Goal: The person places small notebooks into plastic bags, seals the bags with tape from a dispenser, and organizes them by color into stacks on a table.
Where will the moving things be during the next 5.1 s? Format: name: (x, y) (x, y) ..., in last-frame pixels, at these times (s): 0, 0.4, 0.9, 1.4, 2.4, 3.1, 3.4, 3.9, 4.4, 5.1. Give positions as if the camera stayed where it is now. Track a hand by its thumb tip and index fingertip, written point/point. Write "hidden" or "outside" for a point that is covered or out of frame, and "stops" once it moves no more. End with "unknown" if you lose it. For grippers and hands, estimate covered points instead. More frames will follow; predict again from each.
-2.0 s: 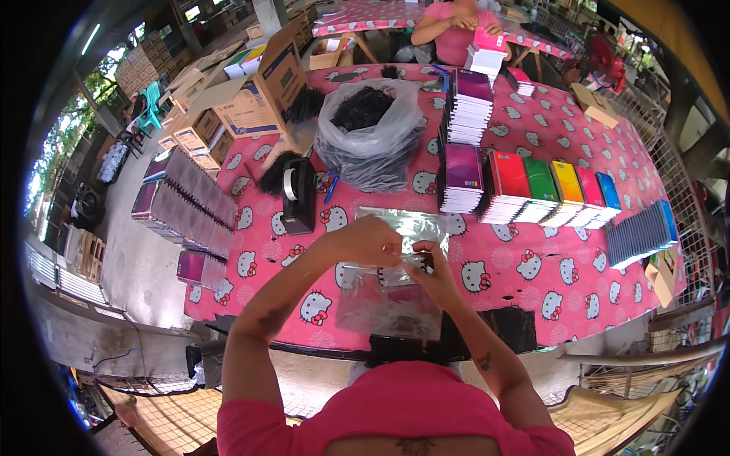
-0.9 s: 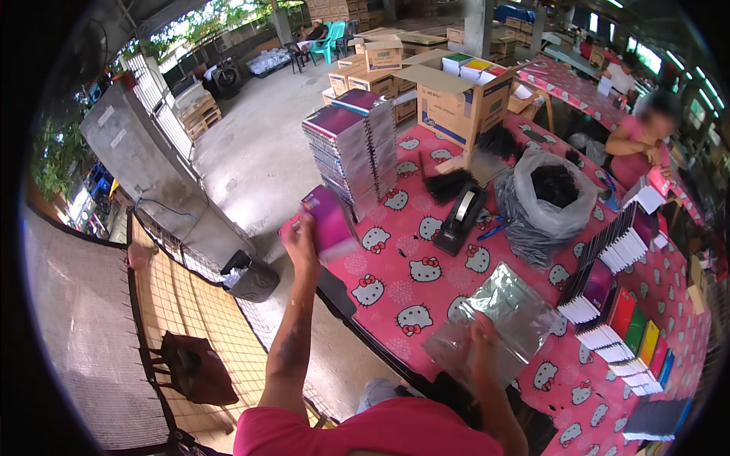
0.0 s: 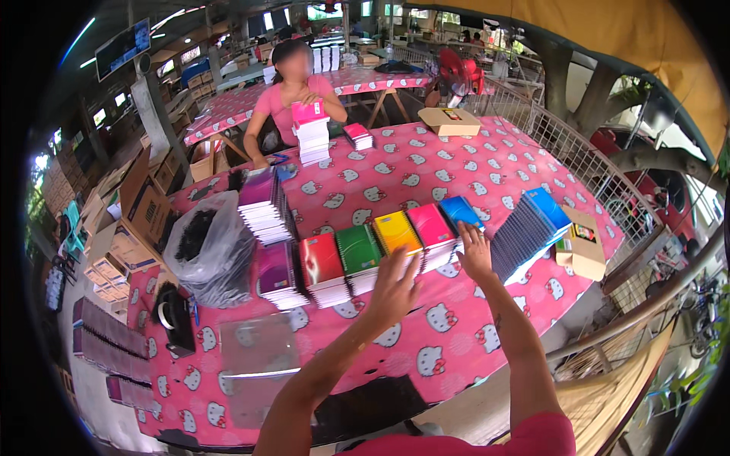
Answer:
stack of assorted spiral notebooks: hidden hidden hidden hidden hidden hidden hidden hidden (361, 388) (287, 400)
blue spiral notebook: (461, 213) (447, 312) (429, 356) (429, 356) (429, 356) hidden hidden hidden hidden hidden
pink spiral notebook: (430, 225) (425, 263) (402, 336) hidden hidden hidden hidden hidden hidden hidden
green spiral notebook: (358, 249) (358, 249) (356, 251) (440, 355) (440, 355) hidden hidden hidden hidden hidden
red spiral notebook: (321, 259) (321, 259) (310, 260) (400, 353) hidden hidden hidden hidden hidden hidden
yellow spiral notebook: (397, 234) (397, 234) (397, 234) (405, 285) (438, 329) (438, 329) (438, 329) hidden hidden hidden
blue spiral notebook: hidden (457, 214) (457, 214) (457, 214) (455, 215) (421, 347) (421, 347) hidden hidden hidden
green spiral notebook: hidden hidden hidden (353, 249) (354, 245) (397, 352) (397, 352) hidden hidden hidden
yellow spiral notebook: hidden hidden hidden (392, 237) (392, 237) (395, 240) (411, 274) (411, 358) hidden hidden
purple spiral notebook: (274, 268) (274, 268) (274, 268) (274, 268) (274, 268) (271, 269) (284, 278) (395, 350) hidden hidden
left hand: (416, 283)/(410, 254) (417, 292)/(425, 275) (323, 285)/(320, 266) (409, 318)/(392, 315) (355, 272)/(357, 254) (281, 289)/(275, 270) (281, 305)/(282, 296) (385, 344)/(375, 340) (343, 407)/(342, 385) (301, 417)/(275, 389)
right hand: (464, 250)/(462, 223) (465, 307)/(461, 302) (362, 282)/(354, 266) (424, 299)/(413, 289) (468, 239)/(462, 226) (398, 275)/(392, 251) (425, 279)/(418, 271) (421, 342)/(422, 336) (357, 370)/(353, 369) (294, 420)/(299, 375)

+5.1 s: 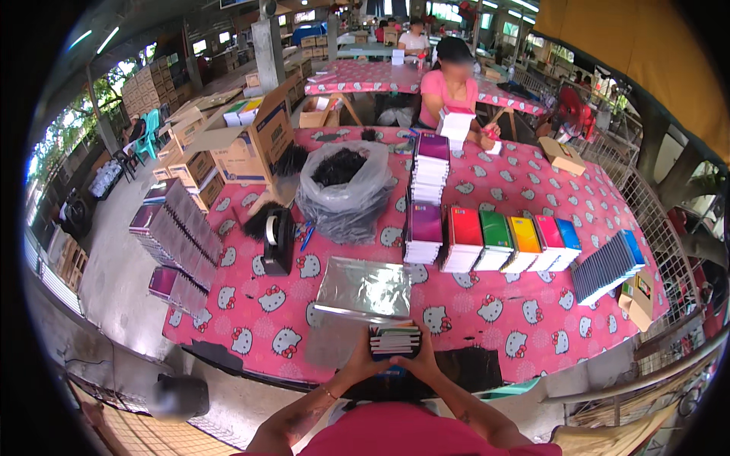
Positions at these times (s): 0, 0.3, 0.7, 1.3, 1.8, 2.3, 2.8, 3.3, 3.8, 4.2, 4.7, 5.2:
stack of assorted spiral notebooks: (395, 341) (396, 343) (401, 340) (385, 338) (365, 308) stops
left hand: (396, 362)/(382, 328) (401, 366)/(385, 329) (401, 358)/(387, 315) (382, 340)/(361, 318) (357, 300)/(337, 311) (330, 333)/(326, 332) (329, 355)/(332, 346) (328, 340)/(330, 336) (339, 293)/(338, 290) (368, 272)/(370, 268) (363, 280)/(366, 272) (363, 320)/(365, 310)
right hand: (390, 363)/(413, 322) (388, 361)/(412, 320) (393, 360)/(408, 324) (394, 340)/(404, 304) (394, 314)/(400, 299) (393, 354)/(392, 342) (389, 351)/(388, 346) (386, 350)/(385, 342) (357, 338)/(357, 317) (359, 338)/(358, 317) (359, 336)/(356, 316) (357, 340)/(357, 322)

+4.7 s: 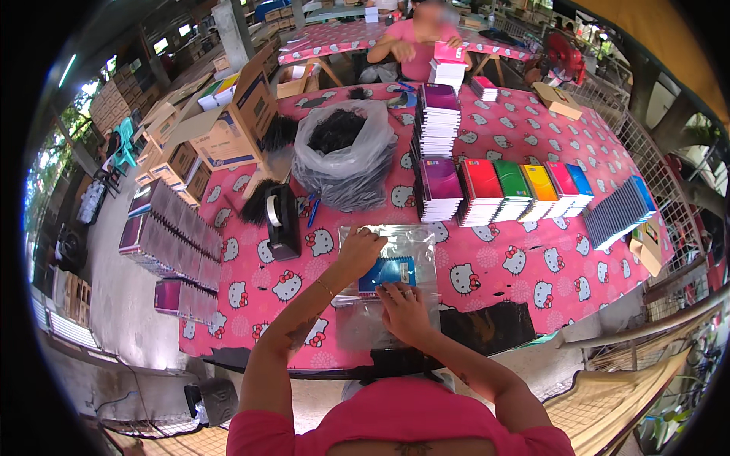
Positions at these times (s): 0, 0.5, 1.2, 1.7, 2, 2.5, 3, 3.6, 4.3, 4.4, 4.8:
clear plastic wrapper: (388, 271) (390, 270) (385, 271) (390, 275) (381, 279) (385, 275) (397, 272) (402, 281) (367, 291) (365, 284) (363, 291)
left hand: (380, 248)/(383, 240) (388, 292)/(389, 280) (389, 295)/(387, 280) (378, 294)/(376, 276) (281, 238)/(277, 240) (275, 259)/(270, 258) (385, 282)/(368, 274) (407, 297)/(404, 284) (274, 243)/(271, 239) (278, 246)/(277, 243) (307, 266)/(306, 259)
right hand: (387, 310)/(382, 289) (385, 314)/(383, 295) (396, 299)/(394, 279) (402, 301)/(398, 282) (400, 302)/(395, 284) (400, 303)/(397, 285) (398, 299)/(397, 287) (382, 253)/(383, 253) (385, 276)/(379, 262) (384, 277)/(377, 262) (372, 288)/(367, 268)

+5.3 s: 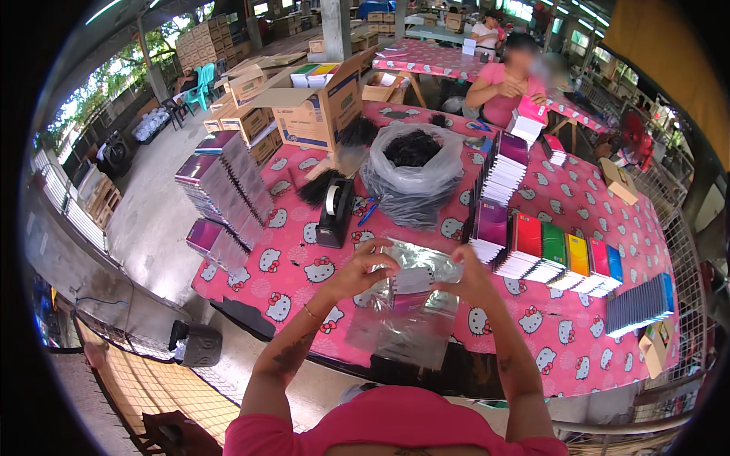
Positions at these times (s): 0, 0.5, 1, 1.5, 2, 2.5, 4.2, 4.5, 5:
stack of assorted spiral notebooks: (411, 288) (408, 291) (411, 298) (410, 289) (411, 291) (409, 292) (418, 314) stops
clear plastic wrapper: (411, 291) (408, 291) (411, 298) (410, 289) (411, 291) (409, 292) (410, 309) (415, 305) (414, 305)
left hand: (393, 276)/(397, 271) (407, 259)/(401, 241) (404, 292)/(407, 277) (404, 274)/(401, 251) (323, 230)/(324, 230) (410, 269)/(407, 261) (376, 283)/(383, 274) (399, 285)/(407, 275) (395, 287)/(401, 281)
right hand: (429, 290)/(443, 261) (423, 280)/(423, 257) (417, 294)/(416, 278) (418, 277)/(424, 254) (418, 278)/(423, 260) (418, 279)/(424, 260) (408, 309)/(412, 291) (408, 306)/(409, 289) (402, 307)/(410, 290)

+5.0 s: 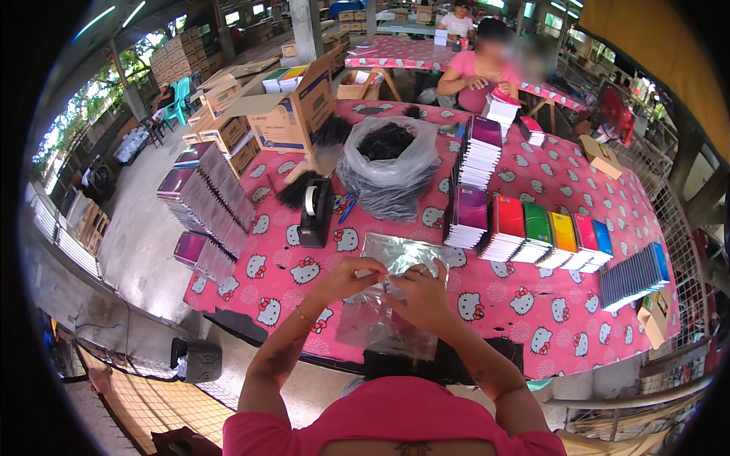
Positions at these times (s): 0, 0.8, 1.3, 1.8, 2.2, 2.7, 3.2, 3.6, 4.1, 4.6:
stack of assorted spiral notebooks: (404, 299) (411, 297) (423, 295) (419, 303) (408, 300) (407, 292) (404, 288) (418, 288) (402, 303) (181, 257)
clear plastic wrapper: (399, 295) (411, 297) (423, 295) (419, 303) (408, 297) (407, 290) (404, 287) (418, 286) (402, 303) (181, 257)
left hand: (379, 280)/(385, 272) (408, 278)/(412, 254) (406, 298)/(413, 280) (393, 301)/(402, 277) (404, 285)/(406, 263) (307, 225)/(305, 225) (295, 228)/(289, 231) (409, 277)/(404, 266) (415, 308)/(402, 264) (203, 269)/(204, 277)
right hand: (388, 299)/(394, 281) (409, 314)/(401, 291) (408, 278)/(404, 265) (414, 298)/(409, 285) (413, 291)/(415, 268) (414, 282)/(418, 269) (413, 282)/(416, 268) (414, 282)/(418, 264) (436, 283)/(438, 262) (393, 292)/(401, 266)

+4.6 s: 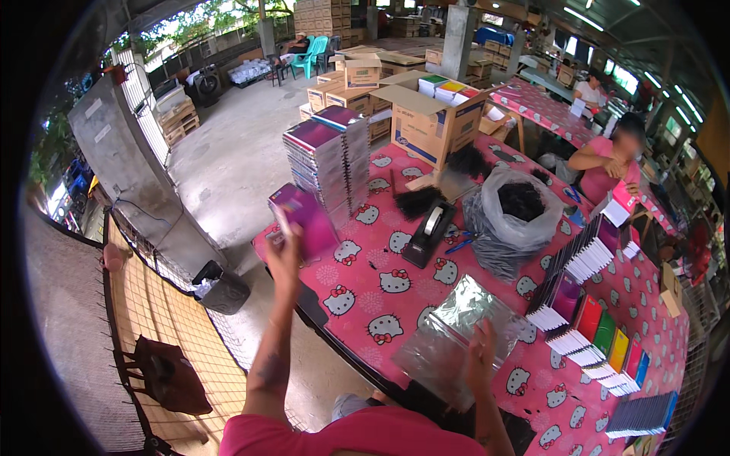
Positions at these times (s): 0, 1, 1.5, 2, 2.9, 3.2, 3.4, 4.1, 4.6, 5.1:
stack of assorted spiral notebooks: (303, 221) (425, 261) stops
clear plastic wrapper: (303, 221) (425, 261) stops
blue spiral notebook: (642, 368) (645, 374) (546, 421) (551, 418) (551, 418) hidden hidden hidden hidden hidden
pink spiral notebook: (632, 359) (641, 361) (584, 403) (556, 406) hidden hidden hidden hidden hidden hidden
green spiral notebook: (605, 334) (605, 334) (605, 334) (609, 338) (557, 419) hidden hidden hidden hidden hidden
red spiral notebook: (586, 317) (586, 317) (586, 317) (600, 322) (567, 412) hidden hidden hidden hidden hidden
pink spiral notebook: hidden hidden (640, 360) (640, 360) (607, 403) (579, 431) (579, 431) hidden hidden hidden
blue spiral notebook: hidden hidden (654, 373) (654, 373) (654, 373) (654, 373) (651, 375) (586, 430) (574, 428) (578, 426)
yellow spiral notebook: (618, 349) (618, 349) (618, 349) (618, 349) (618, 349) (618, 349) (618, 349) (555, 413) (539, 406) hidden
purple spiral notebook: (563, 295) (563, 295) (563, 295) (563, 295) (563, 295) (563, 295) (563, 295) (563, 295) (549, 287) (552, 423)
left hand: (299, 232)/(293, 238) (622, 378)/(637, 366) (581, 401)/(581, 392) (578, 334)/(589, 325) (574, 360)/(588, 353) (539, 415)/(554, 407) (585, 355)/(601, 342) (588, 407)/(582, 393) (543, 290)/(530, 274) (559, 413)/(572, 410)
right hand: (472, 343)/(486, 321) (626, 392)/(637, 381) (555, 417)/(555, 411) (595, 364)/(601, 353) (588, 409)/(596, 401) (587, 405)/(598, 393) (629, 389)/(638, 378) (552, 429)/(554, 424) (548, 422)/(549, 412) (556, 420)/(548, 414)

